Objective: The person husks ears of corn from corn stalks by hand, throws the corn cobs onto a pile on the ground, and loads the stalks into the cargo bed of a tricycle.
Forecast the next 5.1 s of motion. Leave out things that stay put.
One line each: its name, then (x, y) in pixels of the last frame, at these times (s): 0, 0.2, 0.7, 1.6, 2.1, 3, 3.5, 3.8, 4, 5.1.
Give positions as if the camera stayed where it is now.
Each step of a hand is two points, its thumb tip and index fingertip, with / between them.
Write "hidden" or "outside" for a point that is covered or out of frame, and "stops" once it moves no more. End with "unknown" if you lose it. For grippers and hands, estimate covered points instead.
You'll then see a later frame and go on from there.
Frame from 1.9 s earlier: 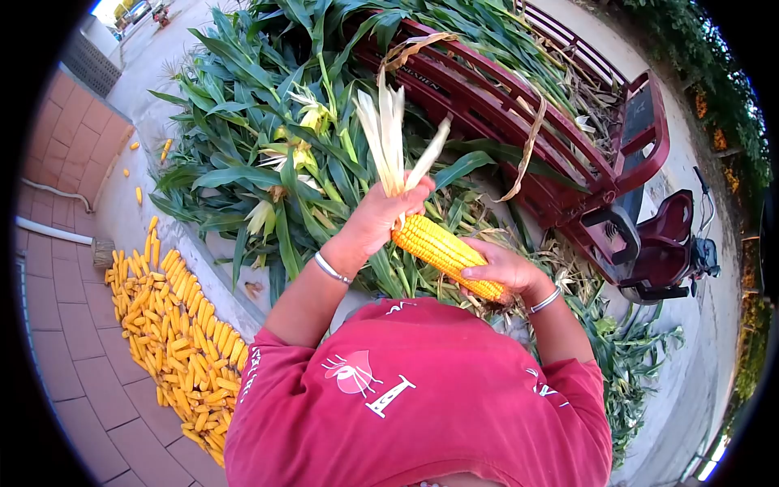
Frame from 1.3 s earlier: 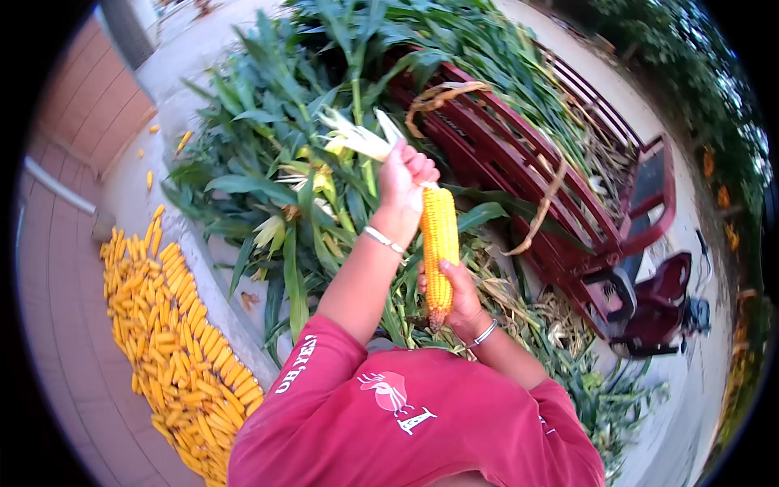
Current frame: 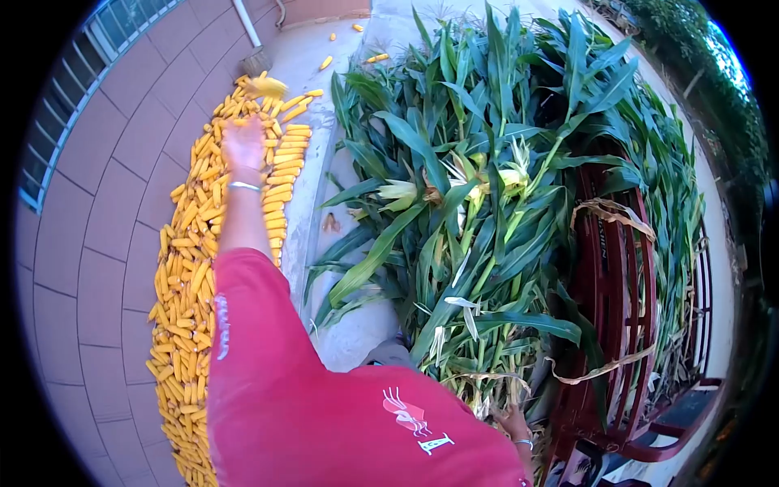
leafy green corn stalk: hidden hidden hidden (651, 273) (684, 254) (672, 289) (623, 333) (569, 354) (569, 348) (604, 403)
large yellow ear of corn: hidden hidden hidden hidden hidden hidden (666, 235) (628, 271) (610, 278) (684, 323)
left hand: (227, 126)/(243, 121) (257, 117)/(266, 110) (564, 254)/(565, 256) (654, 301)/(652, 298) (684, 289)/(683, 287) (645, 427)/(644, 422) outside (633, 292)/(628, 271) (606, 249)/(594, 221) (693, 331)/(723, 273)
right hand: (499, 413)/(511, 405) (527, 400)/(528, 396) (643, 368)/(663, 364) (642, 374)/(651, 373) (643, 373)/(652, 373) (634, 334)/(657, 320) (563, 400)/(570, 401) (466, 482)/(477, 482) outside (635, 418)/(645, 403)

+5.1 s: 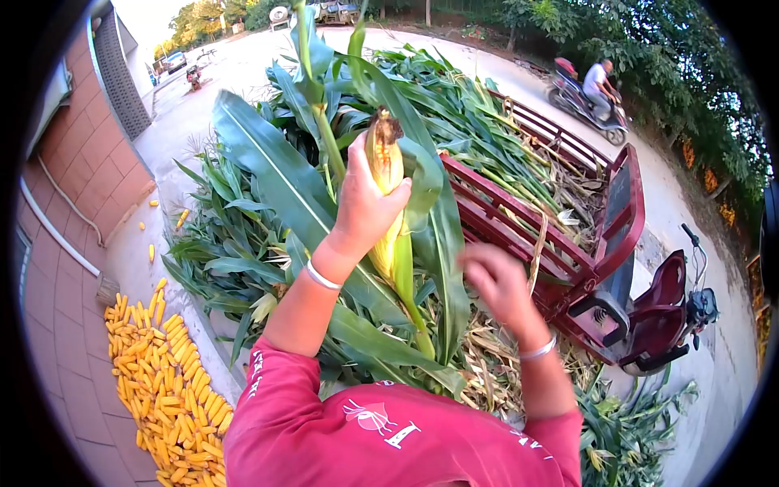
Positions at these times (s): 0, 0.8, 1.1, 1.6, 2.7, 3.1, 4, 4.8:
leafy green corn stalk: (399, 292) (409, 306) (414, 317) (413, 324) (422, 316) (421, 330) (423, 320) (424, 315)
large yellow ear of corn: (387, 189) (430, 104) (427, 124) (429, 122) (516, 171) (462, 138) (448, 134) (465, 146)
left hand: (410, 180)/(373, 131) (481, 102)/outside (507, 30)/outside outside/(450, 17) (343, 331)/(352, 358) (385, 336)/(391, 364) (391, 330)/(397, 361) (448, 323)/(445, 348)
right hand: (466, 269)/(465, 252) outside/(435, 4) (486, 6)/(446, 7) (541, 56)/(513, 50) (552, 177)/(537, 188) (525, 192)/(505, 200) (465, 266)/(462, 259) (416, 237)/(411, 209)

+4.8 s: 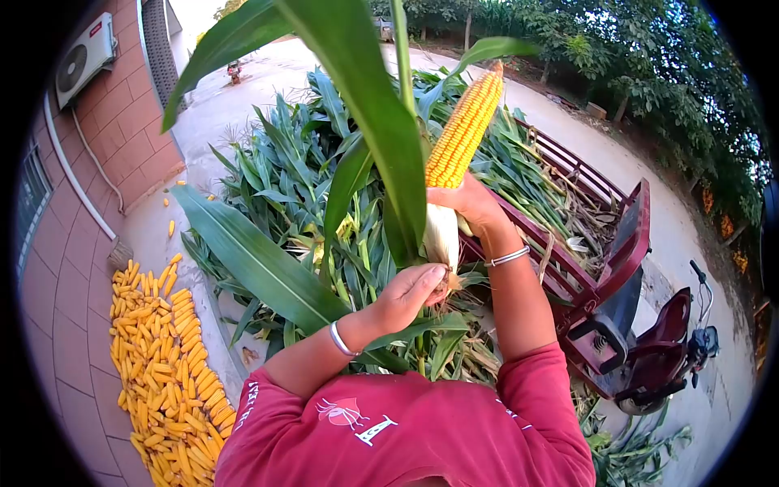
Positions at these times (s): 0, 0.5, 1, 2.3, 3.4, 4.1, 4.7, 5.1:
leafy green corn stalk: (422, 262) (422, 238) (418, 249) (411, 268) (493, 203) (422, 243) (345, 215) (352, 279)
large yellow ear of corn: (465, 130) (449, 121) (443, 130) (426, 94) (218, 238) hidden hidden hidden
left hand: (441, 267)/(437, 295) (450, 163)/(430, 116) (481, 106)/(462, 114) (451, 56)/(434, 61) (226, 252)/(222, 235) (422, 300)/(421, 295) (352, 212)/(352, 218) (373, 244)/(375, 244)
right hand: (423, 196)/(422, 180) (403, 179)/(407, 159) (397, 178)/(412, 166) (405, 175)/(424, 172) (470, 163)/(480, 162) (367, 181)/(382, 166) (481, 251)/(490, 237) (537, 240)/(550, 223)

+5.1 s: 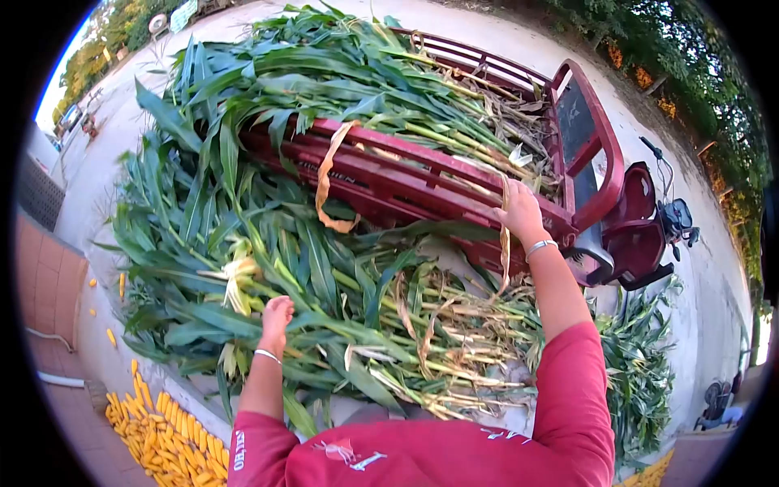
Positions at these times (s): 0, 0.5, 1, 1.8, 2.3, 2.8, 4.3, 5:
leafy corn stalk with unhusked ear: hidden hidden (398, 132) (386, 76) (361, 141) (445, 304) (383, 364) (549, 369)
left hand: (289, 300)/(291, 297) (412, 120)/(411, 120) (411, 158)/(414, 151) (384, 76)/(387, 68) (362, 144)/(370, 137) (468, 348)/(478, 346) (454, 420)/(440, 418) outside
right hand: (498, 209)/(511, 180) (488, 187)/(493, 171) (494, 191)/(498, 179) (493, 191)/(496, 177) (460, 244)/(464, 233) (482, 378)/(487, 373) (471, 373)/(471, 359) (515, 382)/(534, 311)

